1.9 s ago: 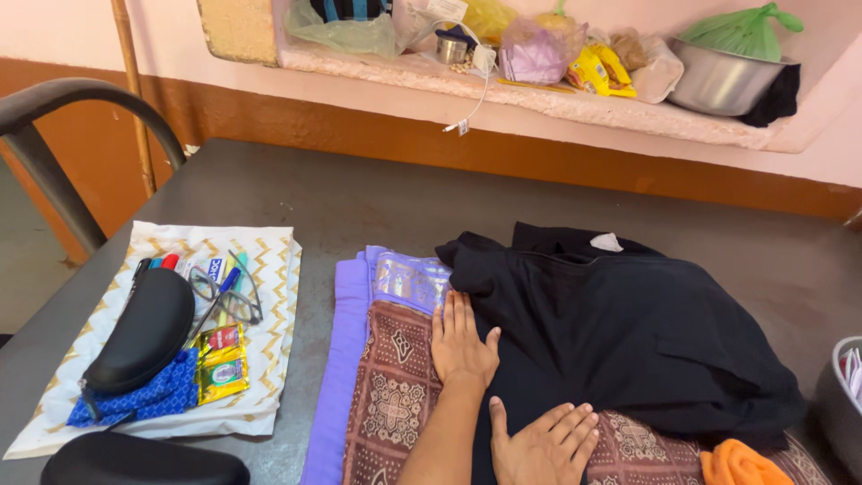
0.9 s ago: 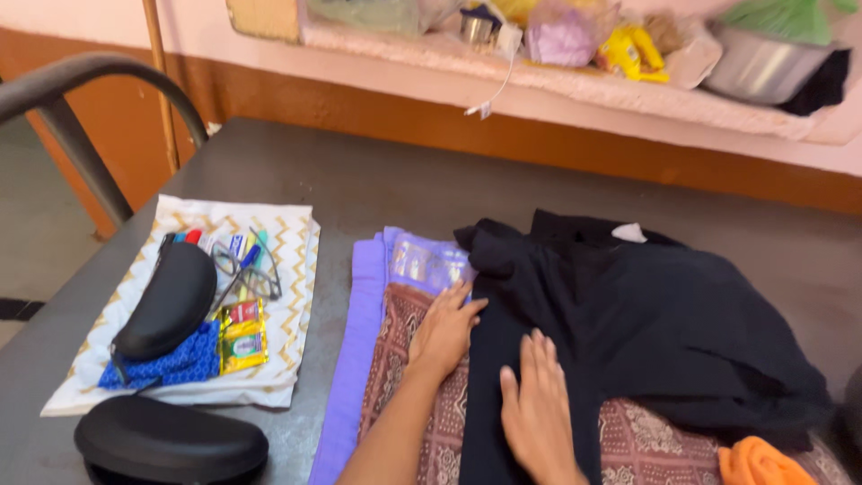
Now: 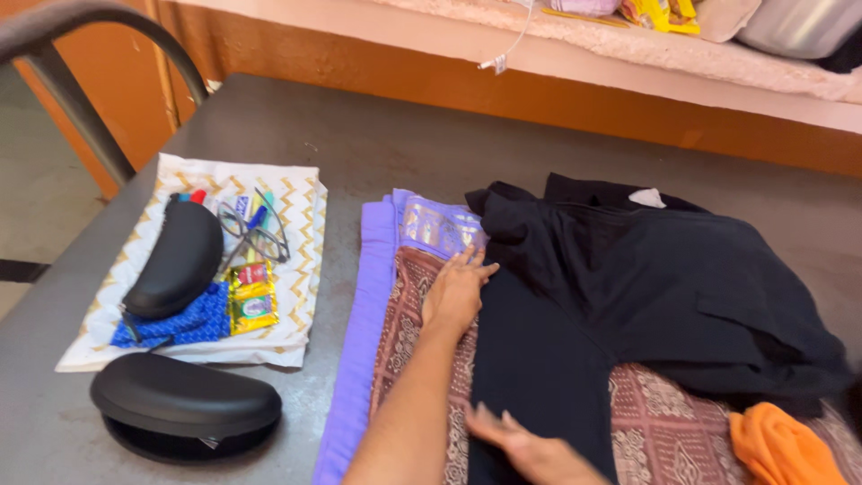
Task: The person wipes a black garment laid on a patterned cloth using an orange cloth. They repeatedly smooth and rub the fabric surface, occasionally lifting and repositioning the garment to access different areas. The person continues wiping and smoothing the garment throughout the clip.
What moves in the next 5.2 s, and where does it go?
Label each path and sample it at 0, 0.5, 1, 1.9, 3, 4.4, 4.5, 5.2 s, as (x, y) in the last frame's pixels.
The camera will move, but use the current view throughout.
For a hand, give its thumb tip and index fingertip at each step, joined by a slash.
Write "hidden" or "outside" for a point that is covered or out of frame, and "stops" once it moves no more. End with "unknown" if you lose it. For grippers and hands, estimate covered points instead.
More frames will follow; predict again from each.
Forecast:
left hand: (477, 285)/(497, 264) (505, 286)/(491, 261) (504, 329)/(499, 294) (565, 437)/(551, 387) (548, 478)/(527, 413) (561, 387)/(498, 334) (540, 362)/(482, 318) (481, 337)/(456, 297)
right hand: (505, 423)/(487, 385) (494, 367)/(501, 329) (484, 408)/(492, 363) outside/(574, 452) outside (556, 438)/(572, 406) (557, 438)/(572, 407) (513, 370)/(532, 325)

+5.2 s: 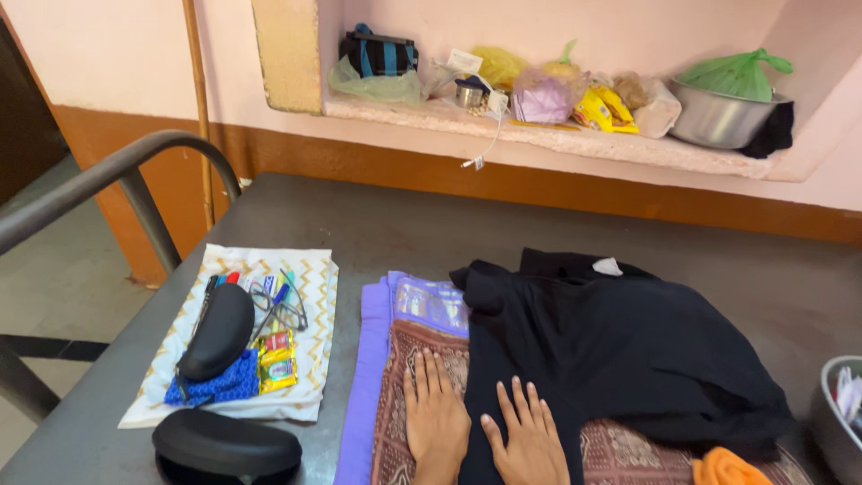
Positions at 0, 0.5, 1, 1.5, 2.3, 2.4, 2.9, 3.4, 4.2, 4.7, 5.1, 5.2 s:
left hand: (457, 388)/(435, 354) (516, 381)/(496, 351) (499, 372)/(472, 338) (498, 375)/(463, 338) (503, 392)/(493, 351) (505, 393)/(479, 353) (504, 360)/(470, 326) (504, 356)/(478, 322) (526, 380)/(520, 347) (541, 389)/(501, 329) (496, 357)/(494, 332) (494, 356)/(493, 333)
right hand: (485, 417)/(501, 377) (488, 427)/(503, 382) (492, 424)/(505, 389) (506, 419)/(524, 391) (510, 417)/(525, 391) (510, 415)/(526, 390) (507, 415)/(524, 390) (516, 408)/(558, 402) (515, 419)/(547, 387) (511, 417)/(559, 400) stops

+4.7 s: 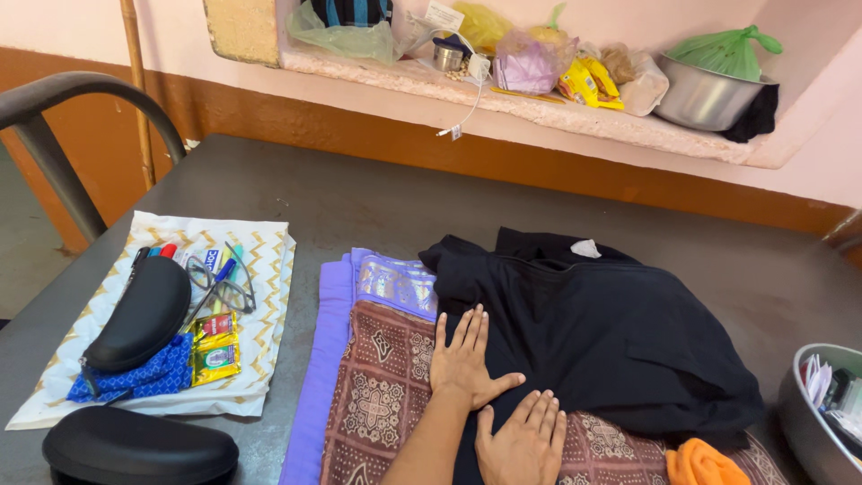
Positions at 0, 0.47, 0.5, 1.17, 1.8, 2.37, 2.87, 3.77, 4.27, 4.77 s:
orange cloth: (706, 465) (706, 465) (706, 465) (706, 465) (706, 465) (553, 352) (487, 340) (472, 348) (493, 375) (490, 380)
left hand: (524, 379)/(482, 312) (475, 342)/(474, 315) (473, 340)/(473, 315) (484, 337)/(443, 295) (476, 420)/(471, 373) (438, 420)/(439, 375) (417, 403)/(414, 365) (395, 399)/(393, 350) (443, 406)/(445, 379) (441, 404)/(431, 379)
right hand: (489, 408)/(543, 390) (488, 408)/(543, 390) (488, 407)/(542, 388) (485, 402)/(547, 388) (638, 447)/(687, 420) (560, 392)/(566, 349) (488, 345)/(486, 321) (479, 351)/(481, 328) (473, 411)/(502, 360) (487, 422)/(491, 368)

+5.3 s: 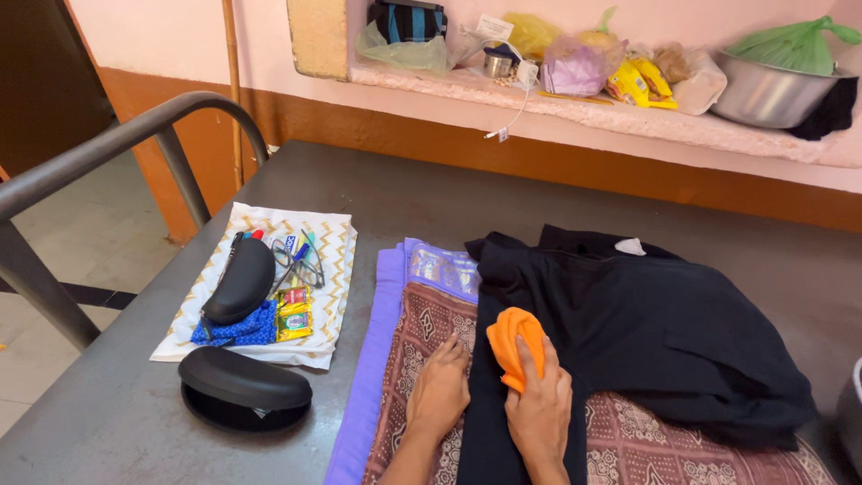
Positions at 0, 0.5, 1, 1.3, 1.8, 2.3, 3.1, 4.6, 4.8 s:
orange cloth: (517, 348) (515, 347) (530, 372) (478, 413) (571, 441) outside stops
black long-sleeved garment: (620, 339) (620, 339) (620, 339) (620, 339) (620, 339) (620, 339) (620, 339) (605, 363) (607, 368)
left hand: (459, 370)/(466, 354) (454, 371)/(464, 355) (433, 337)/(436, 327) (438, 369)/(447, 355) (431, 415)/(438, 391) (454, 439)/(448, 386) (487, 445)/(478, 398) outside outside
right hand: (517, 384)/(522, 336) (511, 382)/(519, 335) (515, 384)/(539, 358) (485, 437)/(493, 385) (583, 481)/(598, 423) (542, 474)/(553, 435) (495, 462)/(524, 422) outside outside

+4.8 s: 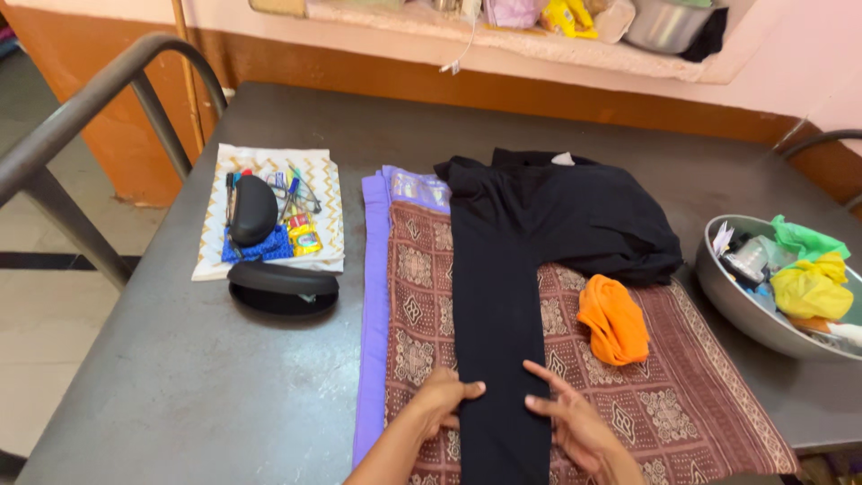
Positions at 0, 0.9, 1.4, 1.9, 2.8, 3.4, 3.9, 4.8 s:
black long-sleeved garment: (552, 234) (547, 221) (552, 221) (548, 236) (550, 226) (545, 218) (545, 200) (548, 229)
left hand: (482, 387)/(475, 388) (484, 363)/(480, 367) (523, 293)/(517, 297) (459, 264)/(441, 248) (479, 181)/(472, 183) (461, 195)/(462, 179) (461, 329)/(452, 322) (466, 383)/(464, 356)
right hand: (528, 401)/(525, 370) (536, 381)/(542, 335) (557, 327)/(553, 297) (544, 293)/(540, 278) (524, 244)/(527, 219) (542, 245)/(563, 235) (530, 334)/(511, 322) (539, 363)/(540, 353)

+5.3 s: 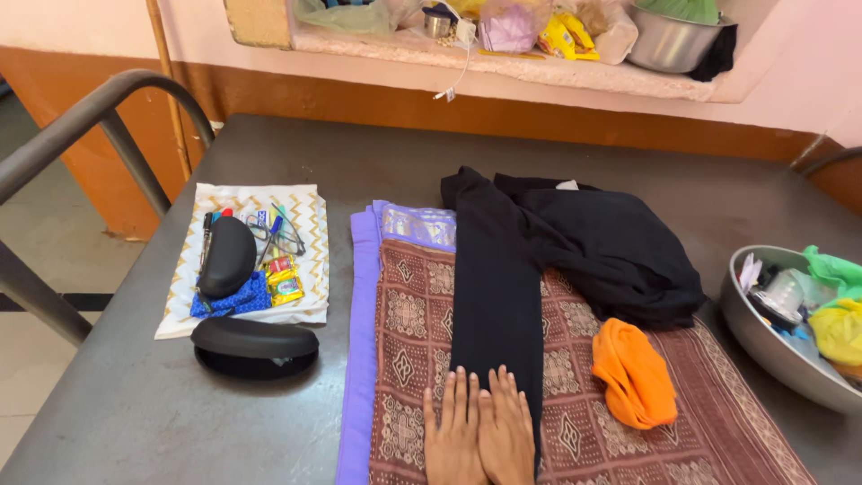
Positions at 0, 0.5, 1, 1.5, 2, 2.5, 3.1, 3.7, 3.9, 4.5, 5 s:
orange cloth: (633, 375) (633, 375) (633, 375) (601, 287) (589, 307) (506, 336) (549, 317) (501, 315) (567, 275) (473, 292) (499, 247)
left hand: (488, 429)/(472, 374) (467, 425)/(453, 377) (494, 392)/(471, 347) (522, 424)/(460, 348) (522, 429)/(457, 347) (520, 428)/(459, 347) (520, 426)/(459, 350) (522, 344)/(480, 294) (526, 350)/(467, 301) (480, 327)/(470, 311) (480, 326)/(469, 308)
right hand: (484, 393)/(495, 371) (528, 417)/(561, 391) (521, 384)/(549, 355) (600, 317)/(610, 281) (582, 328)/(598, 309) (524, 365)/(505, 329) (555, 336)/(563, 316) (518, 322)/(513, 297) (554, 290)/(556, 261) (488, 291)/(467, 269) (500, 246)/(483, 222)

